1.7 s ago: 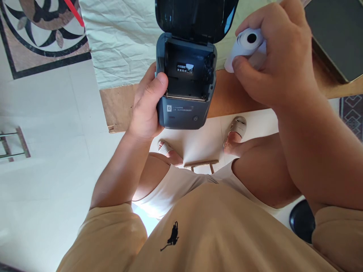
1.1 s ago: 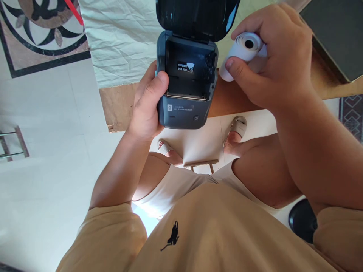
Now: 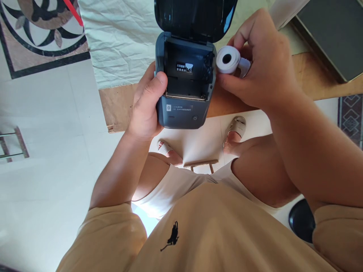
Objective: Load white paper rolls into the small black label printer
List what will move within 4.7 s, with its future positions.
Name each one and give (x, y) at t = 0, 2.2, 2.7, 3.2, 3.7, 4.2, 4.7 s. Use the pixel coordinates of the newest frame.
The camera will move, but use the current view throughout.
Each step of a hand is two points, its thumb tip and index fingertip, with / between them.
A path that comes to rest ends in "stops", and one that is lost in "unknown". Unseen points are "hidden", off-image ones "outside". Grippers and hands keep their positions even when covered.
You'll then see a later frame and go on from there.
small black label printer: (185, 79) hidden (180, 85) (183, 83) (181, 82) (185, 80) (186, 79)
thick white paper roll with narrow core: (230, 62) (125, 150) (202, 58) (198, 51) (184, 81) (186, 84) (188, 104)
right hand: (223, 78)/(231, 55) (151, 125)/(130, 135) (214, 74)/(207, 57) (206, 74)/(203, 58) (201, 81)/(196, 85) (202, 103)/(204, 86) unknown

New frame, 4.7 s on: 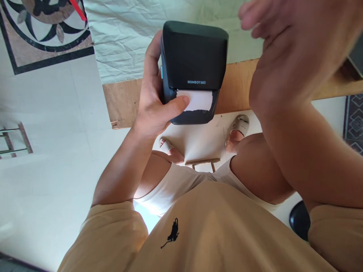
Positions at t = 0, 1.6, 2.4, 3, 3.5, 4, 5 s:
small black label printer: (194, 73) (188, 70) (196, 78) (190, 74) (192, 70) (194, 65) (191, 69)
thick white paper roll with narrow core: (196, 99) (185, 102) (197, 84) hidden (268, 30) (264, 37) (264, 37)
thin white paper roll with wide core: outside outside outside outside outside outside (232, 40)
left hand: (183, 106)/(171, 40) (150, 54)/(176, 59) (175, 67)/(193, 71) (163, 54)/(192, 55) (165, 49)/(196, 44) (163, 52)/(185, 42) (165, 52)/(187, 48)

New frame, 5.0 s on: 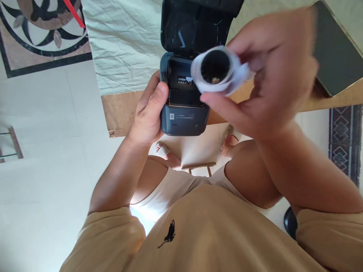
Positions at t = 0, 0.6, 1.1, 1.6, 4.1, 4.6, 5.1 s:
small black label printer: (185, 91) (180, 94) (184, 93) (186, 92) (187, 100) (180, 91) (181, 91)
thin white paper roll with wide core: (218, 71) (179, 89) (186, 98) (188, 117) (187, 107) (245, 68) (304, 28)
left hand: (162, 79)/(182, 73) (161, 85)/(176, 70) (178, 119)/(170, 61) (172, 123)/(162, 56) (164, 95)/(184, 84) (151, 80)/(168, 91) (153, 82)/(172, 82)
right hand: (212, 95)/(224, 65) (198, 93)/(191, 91) unknown

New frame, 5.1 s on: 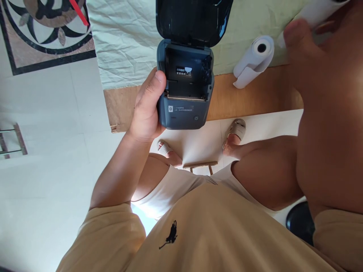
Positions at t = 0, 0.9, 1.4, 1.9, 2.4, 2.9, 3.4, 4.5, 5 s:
thick white paper roll with narrow core: (254, 59) (238, 68) (240, 67) (209, 62) (185, 75) (183, 86) (189, 102) (183, 104) (181, 106)
thin white paper roll with wide core: (315, 15) (297, 23) stops
left hand: (156, 71)/(175, 72) (154, 72)/(179, 63) (157, 71)/(179, 65) (158, 68)/(182, 64) (159, 72)/(176, 72) (180, 107)/(171, 51) (179, 113)/(169, 53) (144, 61)/(174, 49) unknown
right hand: (277, 42)/(308, 0) (235, 81)/(239, 38) (232, 82)/(238, 47) (212, 77)/(207, 41) (202, 80)/(195, 81) (189, 120)/(186, 114) (268, 40)/(252, 66) (196, 95)/(197, 34) (195, 105)/(196, 37)

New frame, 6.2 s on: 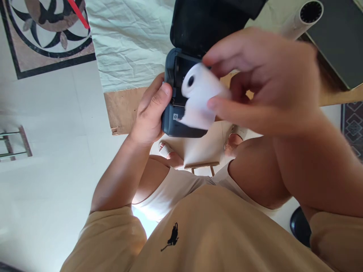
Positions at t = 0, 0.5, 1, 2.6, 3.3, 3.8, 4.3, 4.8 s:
thick white paper roll with narrow core: (204, 91) (251, 60) (238, 60) stops
thin white paper roll with wide core: (302, 21) (302, 21) (287, 32) hidden (183, 86) (185, 88) (191, 96) (190, 112)
right hand: (216, 99)/(207, 69) (226, 80)/(238, 60) (296, 29)/outside unknown

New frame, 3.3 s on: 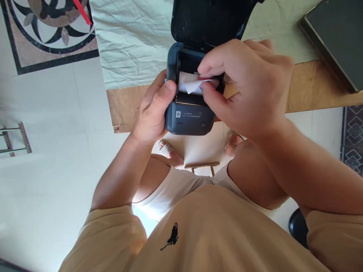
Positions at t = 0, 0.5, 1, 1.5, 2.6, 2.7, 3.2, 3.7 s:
small black label printer: (193, 87) (192, 82) (197, 88) (195, 86) (192, 86) (192, 86) (191, 80) (190, 84)
thin white paper roll with wide core: (194, 83) (196, 85) (202, 94) (201, 110) (195, 110) (195, 110) (195, 106) (191, 111)
left hand: (170, 77)/(184, 79) (179, 89)/(184, 71) (186, 104)/(182, 50) (184, 103)/(183, 58) (177, 80)/(185, 75) (176, 79)/(185, 75) (152, 62)/(183, 37) (153, 64)/(194, 58)
right hand: (213, 83)/(206, 77) (200, 119)/(193, 112) (249, 72)/(247, 43) (225, 99)/(238, 103) (198, 100)/(213, 51) (198, 100)/(211, 51) (202, 99)/(215, 53) (201, 107)/(212, 60)

